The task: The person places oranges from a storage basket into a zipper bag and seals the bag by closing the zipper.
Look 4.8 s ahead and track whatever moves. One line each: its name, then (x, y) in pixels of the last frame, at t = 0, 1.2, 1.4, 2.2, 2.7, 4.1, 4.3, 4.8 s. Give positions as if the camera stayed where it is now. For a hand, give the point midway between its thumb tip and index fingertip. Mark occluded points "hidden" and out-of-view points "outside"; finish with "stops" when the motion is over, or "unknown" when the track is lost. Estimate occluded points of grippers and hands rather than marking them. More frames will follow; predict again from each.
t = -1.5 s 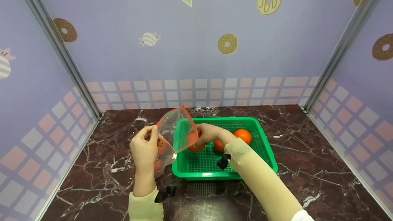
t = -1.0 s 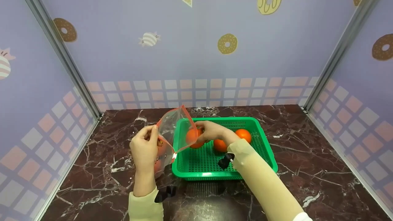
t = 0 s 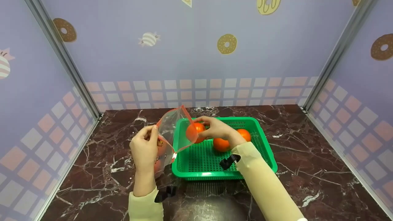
orange: (196, 133) (203, 124) (203, 122) (206, 121) (206, 120) (200, 121) (198, 123) (193, 125)
right hand: (192, 128) (199, 117) (200, 116) (204, 114) (205, 112) (199, 115) (197, 116) (191, 119)

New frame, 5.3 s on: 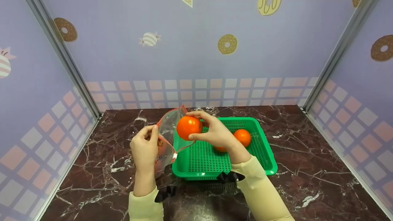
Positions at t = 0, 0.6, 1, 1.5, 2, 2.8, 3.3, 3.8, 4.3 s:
orange: (189, 128) (185, 133) (184, 136) (180, 140) (164, 149) stops
right hand: (186, 123) (180, 129) (177, 132) (176, 134) (176, 134) (179, 133) (184, 131) (190, 128) (196, 126)

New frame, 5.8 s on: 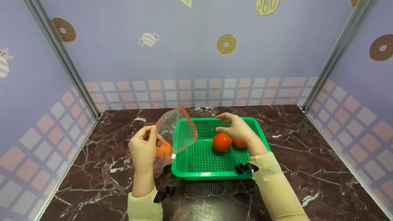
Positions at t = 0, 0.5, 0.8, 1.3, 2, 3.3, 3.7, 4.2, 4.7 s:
right hand: (213, 121) (219, 123) (222, 123) (226, 128) (229, 130) (232, 136) (233, 136) (233, 134) (233, 131)

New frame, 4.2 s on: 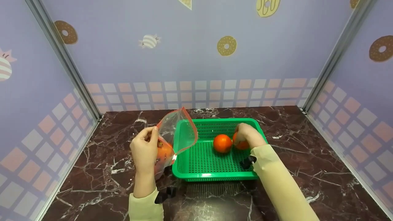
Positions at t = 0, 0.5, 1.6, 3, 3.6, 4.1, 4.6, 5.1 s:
orange: (241, 141) (242, 138) (241, 134) (237, 127) (234, 126) (232, 126) (231, 125) (228, 124)
right hand: (234, 135) (234, 132) (233, 127) (231, 120) (229, 118) (228, 117) (226, 116) (224, 116)

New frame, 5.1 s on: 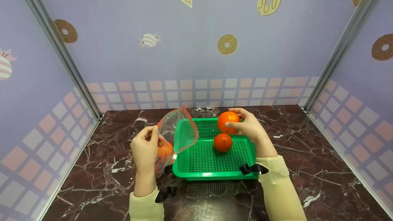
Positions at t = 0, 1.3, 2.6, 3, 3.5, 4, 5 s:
orange: (229, 123) (220, 124) (206, 124) (197, 126) (189, 129) (185, 132) (180, 137)
right hand: (225, 115) (216, 115) (201, 116) (193, 118) (184, 122) (179, 126) (174, 130)

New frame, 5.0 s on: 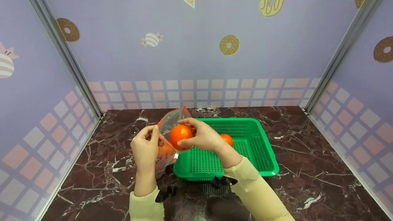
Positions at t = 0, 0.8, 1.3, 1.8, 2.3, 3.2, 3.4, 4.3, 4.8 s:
orange: (182, 137) (173, 143) stops
right hand: (176, 130) (175, 130) (178, 130) (182, 128) (187, 126) (195, 123) (196, 122) (201, 122) (204, 123)

